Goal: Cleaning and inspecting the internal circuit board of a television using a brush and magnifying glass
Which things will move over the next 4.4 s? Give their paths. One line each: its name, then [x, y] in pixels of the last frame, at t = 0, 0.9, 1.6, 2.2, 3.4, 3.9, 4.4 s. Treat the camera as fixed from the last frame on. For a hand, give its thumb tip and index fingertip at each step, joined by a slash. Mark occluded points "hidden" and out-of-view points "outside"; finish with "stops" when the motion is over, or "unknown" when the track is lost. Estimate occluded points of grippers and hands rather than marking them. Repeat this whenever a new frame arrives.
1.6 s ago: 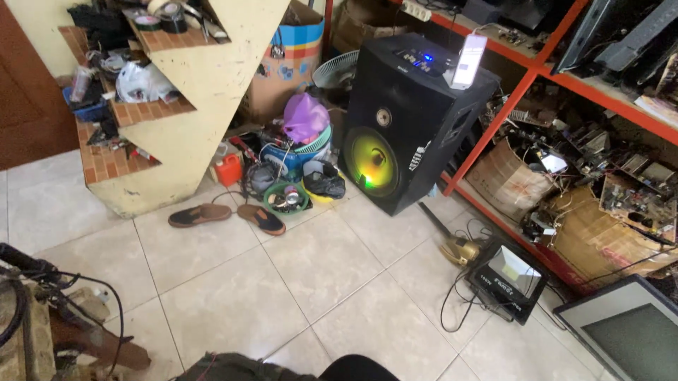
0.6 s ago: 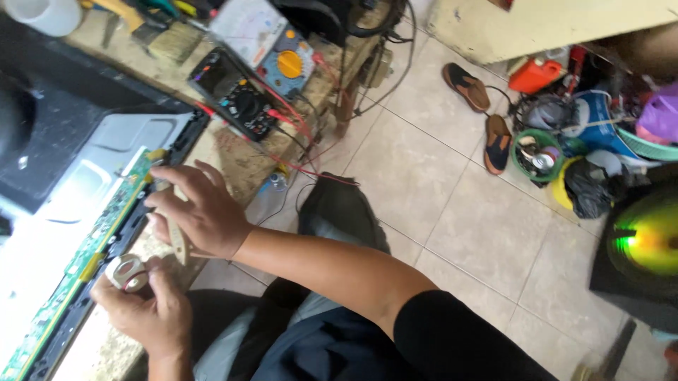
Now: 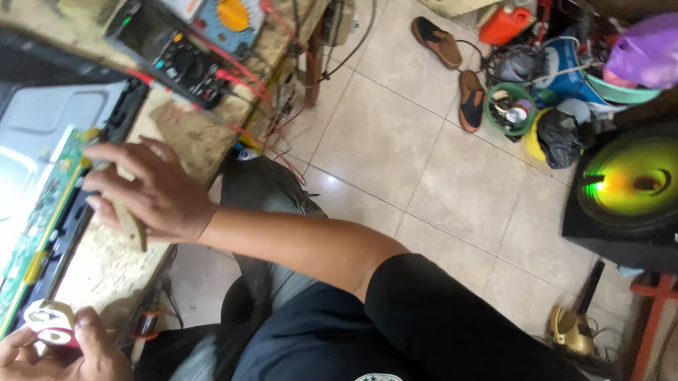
small red and white folding magnifier: [53, 325] outside outside outside outside outside outside
small wooden-handled brush: [122, 201] [110, 189] [95, 186] [103, 174] [12, 220] [3, 226] [27, 218]
left hand: [83, 314]/[33, 330] outside [23, 322]/outside [10, 307]/outside outside outside outside
right hand: [97, 204]/[94, 183] [89, 188]/[81, 178] [76, 190]/[73, 176] [81, 175]/[77, 171] outside outside [13, 225]/outside

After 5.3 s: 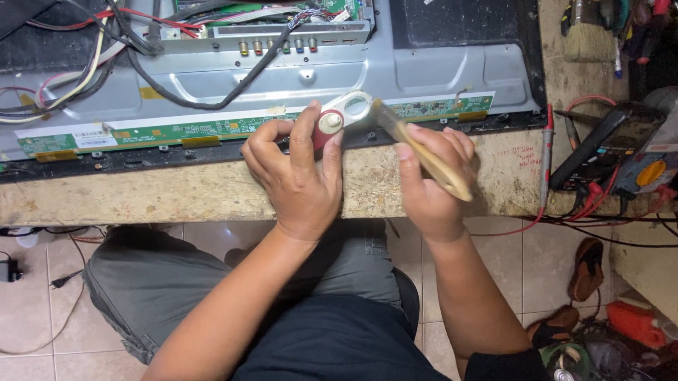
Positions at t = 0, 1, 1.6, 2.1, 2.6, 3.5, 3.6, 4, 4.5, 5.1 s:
small red and white folding magnifier: [337, 119] [371, 125] [370, 127] stops
small wooden-handled brush: [421, 151] [457, 157] [458, 157] [470, 153] stops
left hand: [336, 132]/[315, 106] [363, 141]/[350, 114] [363, 143]/[349, 115] stops
right hand: [403, 144]/[409, 132] [447, 152]/[458, 139] [447, 153]/[458, 140] [459, 147]/[466, 135] stops

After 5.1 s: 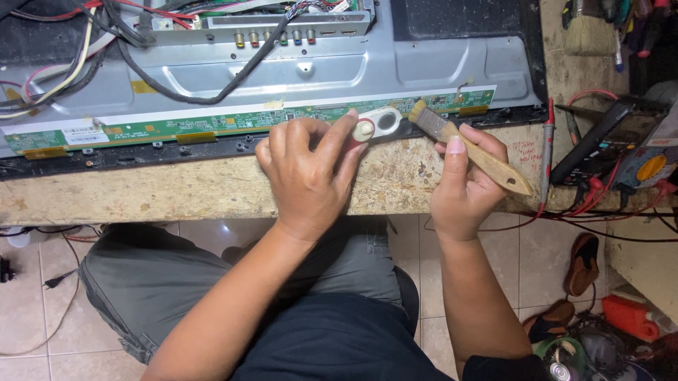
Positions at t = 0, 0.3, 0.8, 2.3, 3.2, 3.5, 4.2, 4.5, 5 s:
small red and white folding magnifier: [371, 127] [370, 126] [370, 126] [371, 126] [316, 122] [302, 120] [261, 122] [244, 124] [188, 132]
left hand: [362, 142]/[352, 114] [362, 142]/[352, 114] [361, 142]/[351, 115] [364, 143]/[352, 115] [316, 135]/[291, 110] [305, 132]/[280, 110] [271, 134]/[229, 115] [258, 137]/[211, 122] [210, 164]/[178, 136]

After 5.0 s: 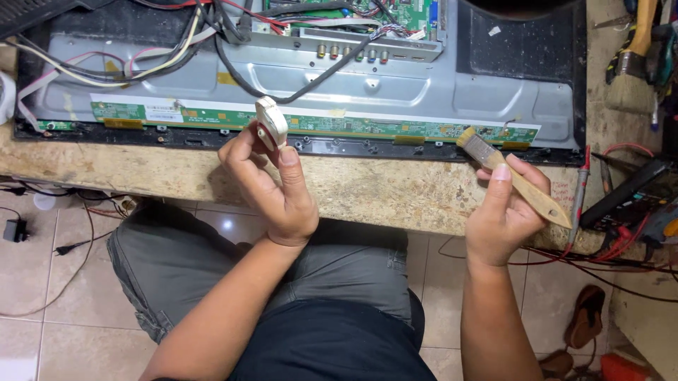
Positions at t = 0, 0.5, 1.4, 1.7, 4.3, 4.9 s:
small red and white folding magnifier: [270, 125] [269, 126] [153, 126] [147, 124] [98, 110] [113, 104]
small wooden-handled brush: [513, 177] [511, 177] [513, 181] [492, 197] [517, 233] [517, 233]
large paintbrush with red-tipped yellow handle: [635, 55] [635, 55] [635, 55] hidden hidden [61, 151]
left hand: [285, 156]/[257, 128] [280, 157]/[257, 130] [175, 156]/[139, 134] [167, 154]/[129, 131] [138, 123]/[71, 109] [156, 130]/[85, 106]
right hand: [506, 170]/[511, 160] [505, 169]/[510, 160] [507, 170]/[512, 162] [490, 187]/[501, 176] unknown

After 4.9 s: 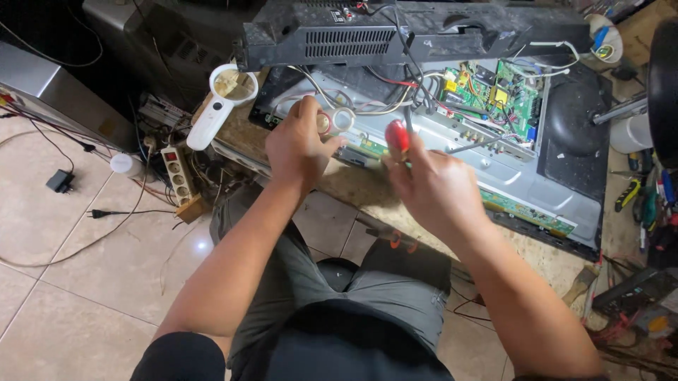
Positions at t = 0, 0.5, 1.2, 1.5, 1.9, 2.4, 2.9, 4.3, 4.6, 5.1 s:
small red and white folding magnifier: [333, 122] [340, 121] [332, 125] [329, 125] [371, 164] [371, 170] stops
large paintbrush with red-tipped yellow handle: [396, 148] [414, 169] [497, 183] [528, 194] [581, 217] [532, 212] [551, 223] [631, 242] [618, 240] [642, 253]
left hand: [344, 145]/[319, 118] [345, 142]/[323, 119] [343, 145]/[321, 120] [344, 140]/[316, 122] [368, 158]/[360, 154] [371, 164]/[364, 158] [370, 166]/[364, 159] [378, 161]/[360, 161] [377, 163]/[360, 161] [383, 163]/[360, 161]
right hand: [389, 167]/[408, 145] [409, 177]/[422, 161] [498, 193]/[512, 172] [531, 200]/[539, 191] [589, 226]/[600, 213] [540, 221]/[547, 211] [569, 228]/[575, 225] [648, 244]/[641, 240] [630, 240]/[633, 237] [648, 253]/[656, 248]

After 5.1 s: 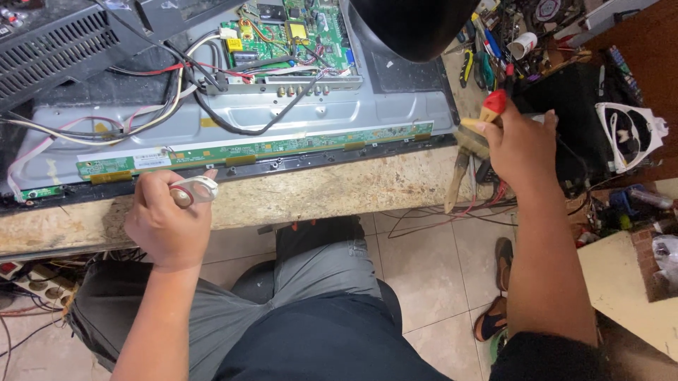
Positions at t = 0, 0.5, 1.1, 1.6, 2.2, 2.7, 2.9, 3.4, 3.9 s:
small red and white folding magnifier: [193, 192] [190, 191] [185, 196] [143, 250] [56, 305] [24, 352] [37, 344] [25, 348] [28, 339]
large paintbrush with red-tipped yellow handle: [480, 125] [494, 113] [507, 104] [475, 134] [319, 166] [15, 193] [46, 201] outside [7, 303]
left hand: [207, 171]/[175, 186] [202, 170]/[172, 184] [202, 172]/[168, 191] [169, 212]/[136, 233] [75, 260]/[46, 295] [42, 303]/[13, 342] [58, 298]/[19, 338] [41, 312]/[3, 345] [60, 308]/[13, 333]
right hand: [482, 125]/[488, 116] [490, 113]/[505, 108] [497, 110]/[514, 100] [476, 137]/[489, 133] [336, 174]/[337, 164] [56, 204]/[54, 190] [71, 207]/[81, 185] outside [50, 284]/[22, 266]

